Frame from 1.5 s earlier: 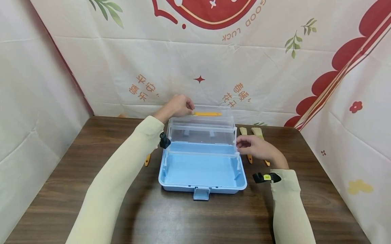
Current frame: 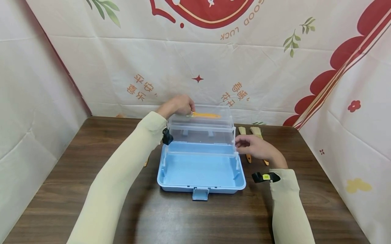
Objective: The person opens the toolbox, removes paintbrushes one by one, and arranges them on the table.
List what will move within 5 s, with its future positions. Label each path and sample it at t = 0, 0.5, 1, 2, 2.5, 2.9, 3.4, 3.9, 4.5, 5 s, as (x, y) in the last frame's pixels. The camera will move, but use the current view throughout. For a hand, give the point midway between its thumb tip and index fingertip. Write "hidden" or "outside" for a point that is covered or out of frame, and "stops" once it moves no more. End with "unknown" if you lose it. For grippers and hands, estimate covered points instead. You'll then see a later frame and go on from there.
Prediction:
yellow-handled paintbrush: (198, 115) (196, 112) (192, 108) (179, 113) (165, 120) (156, 120) (141, 121) (132, 131) (133, 140) (136, 141)
left hand: (198, 113) (198, 111) (197, 108) (180, 111) (163, 116) (153, 117) (139, 118) (137, 120) (141, 127) (144, 130)

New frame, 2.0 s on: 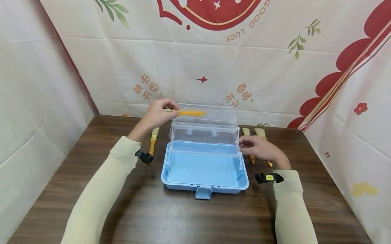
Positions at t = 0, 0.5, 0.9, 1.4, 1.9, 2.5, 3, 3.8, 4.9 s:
yellow-handled paintbrush: (184, 113) (170, 119) (162, 120) (147, 120) (138, 130) (139, 138) (141, 140) (140, 142) (138, 144)
left hand: (185, 111) (169, 115) (158, 116) (144, 117) (143, 119) (147, 126) (149, 129) (150, 133) (148, 134)

